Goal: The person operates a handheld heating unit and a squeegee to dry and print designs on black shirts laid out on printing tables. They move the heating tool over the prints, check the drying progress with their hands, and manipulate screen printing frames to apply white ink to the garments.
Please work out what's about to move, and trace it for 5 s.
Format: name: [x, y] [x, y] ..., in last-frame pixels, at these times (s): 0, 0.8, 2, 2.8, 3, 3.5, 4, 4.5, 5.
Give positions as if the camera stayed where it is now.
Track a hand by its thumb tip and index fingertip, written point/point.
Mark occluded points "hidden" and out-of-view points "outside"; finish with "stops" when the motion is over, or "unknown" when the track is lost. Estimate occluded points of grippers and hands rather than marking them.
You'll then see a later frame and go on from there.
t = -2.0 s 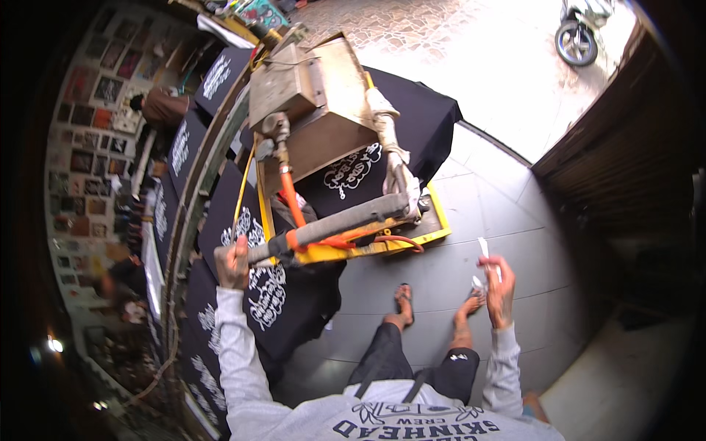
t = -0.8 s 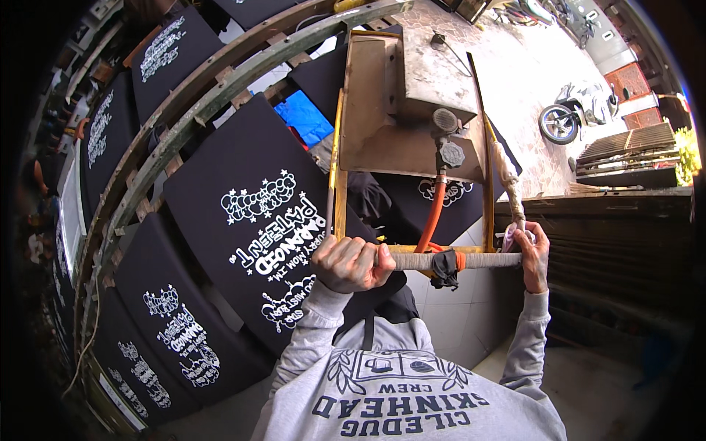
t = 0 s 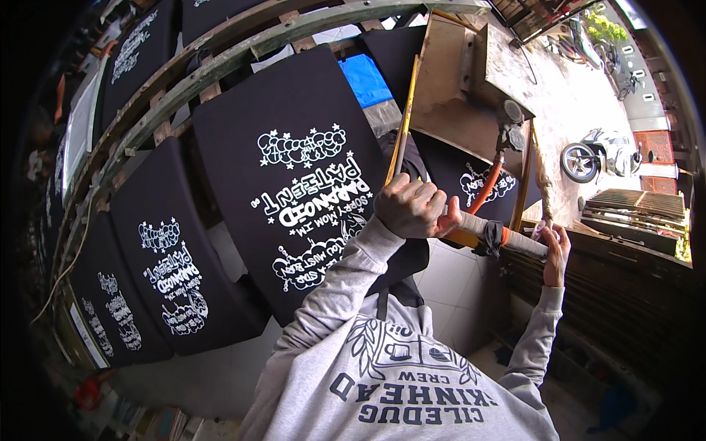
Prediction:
metal gas heater on yellow frame: [485, 116] [494, 120] [518, 152] [504, 156] [502, 157] [502, 148] [505, 132] [496, 117] [495, 111]
left hand: [449, 200]/[427, 209] [446, 190]/[427, 202] [448, 247]/[430, 260] [483, 280]/[468, 296] [496, 285]/[478, 300] [521, 293]/[493, 298] [521, 284]/[498, 289] [523, 272]/[501, 278] [528, 264]/[510, 270]
right hand: [548, 229]/[546, 226] [541, 224]/[543, 212] [549, 234]/[548, 216] [564, 223]/[559, 202] [569, 221]/[560, 203] [564, 210]/[559, 193] [567, 191]/[560, 173] [567, 177]/[558, 161] [571, 168]/[561, 155]

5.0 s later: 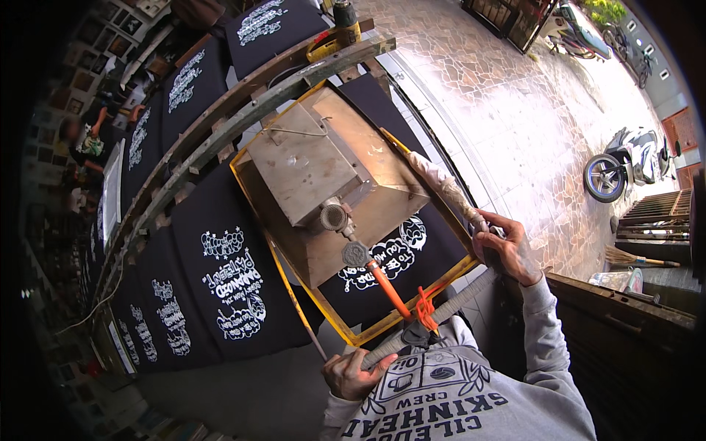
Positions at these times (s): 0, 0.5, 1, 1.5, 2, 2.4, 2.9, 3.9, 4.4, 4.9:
metal gas heater on yellow frame: [331, 198] [324, 199] [335, 202] [353, 198] [371, 212] [382, 219] [374, 218] [361, 251] [361, 275] [344, 258]
left hand: [395, 359]/[366, 362] [397, 357]/[368, 359] [394, 351]/[363, 359] [380, 343]/[348, 344] [398, 360]/[368, 363] [420, 366]/[391, 368] [416, 368]/[394, 361] [375, 394]/[365, 378] [349, 394]/[332, 376] [311, 370]/[300, 357]
right hand: [483, 233]/[476, 214] [483, 235]/[479, 214] [480, 231]/[476, 220] [467, 234]/[465, 222] [496, 261]/[494, 257] [514, 266]/[515, 267] [516, 262]/[510, 254] [500, 319]/[503, 313] [468, 374]/[471, 376] [431, 386]/[436, 386]

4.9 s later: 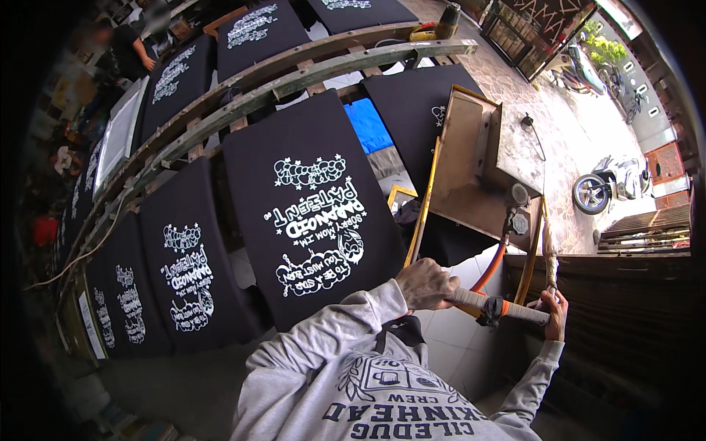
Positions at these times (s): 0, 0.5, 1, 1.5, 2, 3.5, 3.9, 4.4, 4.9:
metal gas heater on yellow frame: [494, 182] [481, 156] [472, 138] [468, 137] [460, 133] [463, 132] [459, 133] [466, 144] [470, 178]
left hand: [451, 299]/[441, 284] [435, 259]/[427, 239] [416, 228]/[403, 201] [405, 227]/[396, 201] [402, 228]/[384, 208] [417, 245]/[393, 227] [416, 241]/[394, 222] [420, 244]/[400, 227] [416, 283]/[400, 264]
right hand: [549, 291]/[546, 296] [535, 274]/[535, 279] [521, 261]/[520, 267] [514, 262]/[512, 268] [518, 252]/[514, 261] [526, 240]/[523, 249] [527, 238]/[522, 245] [530, 256]/[524, 252] [520, 295]/[520, 298]

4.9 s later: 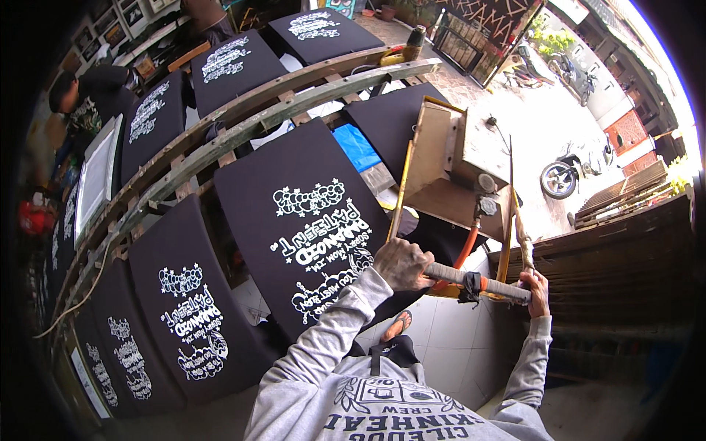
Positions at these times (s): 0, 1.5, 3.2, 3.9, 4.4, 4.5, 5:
metal gas heater on yellow frame: [463, 182] [498, 231] [470, 217] [501, 179] [496, 175] [490, 177] [480, 219]
white cigarette: hidden hidden [416, 369] [351, 377] [345, 372] [344, 373] [451, 342]
left hand: [437, 282]/[418, 268] [442, 337]/[433, 317] [488, 196]/[477, 178] [528, 221]/[510, 200] [511, 213]/[492, 194] [508, 213]/[489, 194] [435, 235]/[414, 230]
right hand: [524, 275]/[525, 278] [527, 337]/[524, 343] [430, 369]/[421, 376] [362, 375]/[356, 383] [358, 370]/[349, 378] [357, 371]/[349, 378] [458, 358]/[447, 356]

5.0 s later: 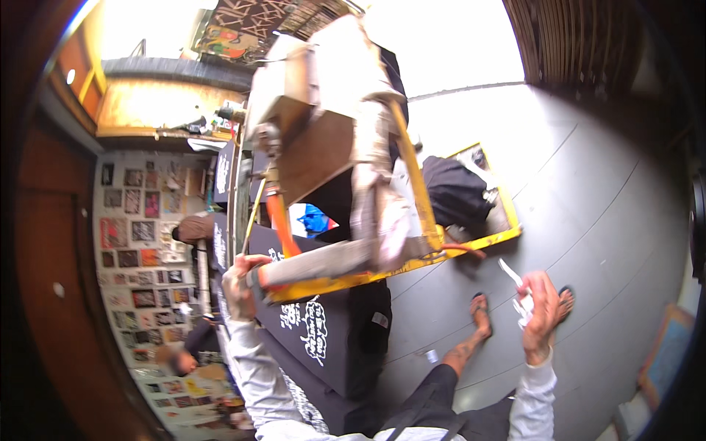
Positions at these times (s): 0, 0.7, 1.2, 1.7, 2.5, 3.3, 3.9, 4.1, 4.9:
metal gas heater on yellow frame: [320, 143] [268, 158] [291, 126] [292, 135] [298, 165] [346, 207] [369, 238] stops
white cigarette: [510, 271] hidden hidden [485, 68] [465, 56] hidden hidden hidden hidden
left hand: [239, 256]/[260, 255] [271, 243]/[294, 259] [336, 271]/[337, 257] [371, 285]/[359, 288] [449, 257]/[418, 297] [457, 335]/[480, 374] [471, 394]/[499, 421] [484, 384]/[508, 414] [483, 358]/[504, 391]
right hand: [541, 284]/[526, 293] [427, 139]/[430, 139] [485, 71]/[483, 71] [482, 44]/[466, 47] [454, 33]/[452, 37] [372, 19]/[389, 24] [336, 71]/[322, 74] [352, 88]/[327, 98] [344, 82]/[325, 86]

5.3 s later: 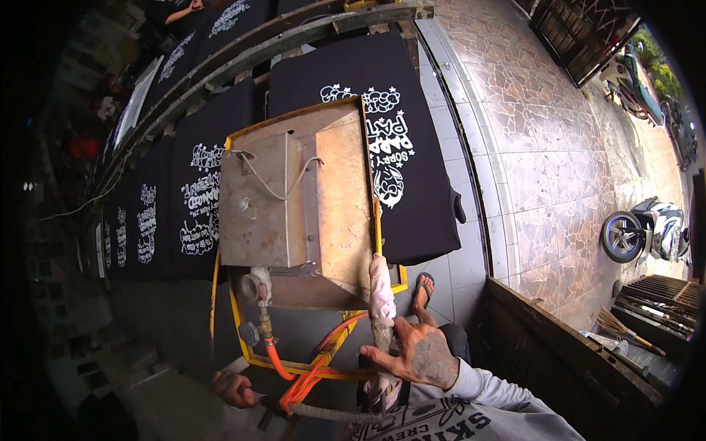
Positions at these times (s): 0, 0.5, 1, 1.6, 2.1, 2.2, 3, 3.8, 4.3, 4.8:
metal gas heater on yellow frame: [292, 226] [289, 236] [319, 226] [340, 199] [326, 221] [324, 219] [321, 219] [312, 242] stops
left hand: [247, 385]/[242, 387] [257, 376]/[249, 380] [281, 377]/[272, 380] [315, 366]/[302, 374] [316, 366]/[300, 370] [317, 364]/[301, 368] [314, 364]/[303, 364] [312, 387]/[289, 377] [395, 358]/[386, 354] [398, 350]/[397, 347]
right hand: [373, 348]/[388, 334] [390, 332]/[395, 328] [435, 330]/[435, 328] [467, 286]/[465, 280] [364, 232]/[353, 217] [367, 217]/[353, 212] [369, 210]/[362, 211] [350, 274]/[351, 249] [396, 243]/[397, 214] [437, 242]/[444, 205]

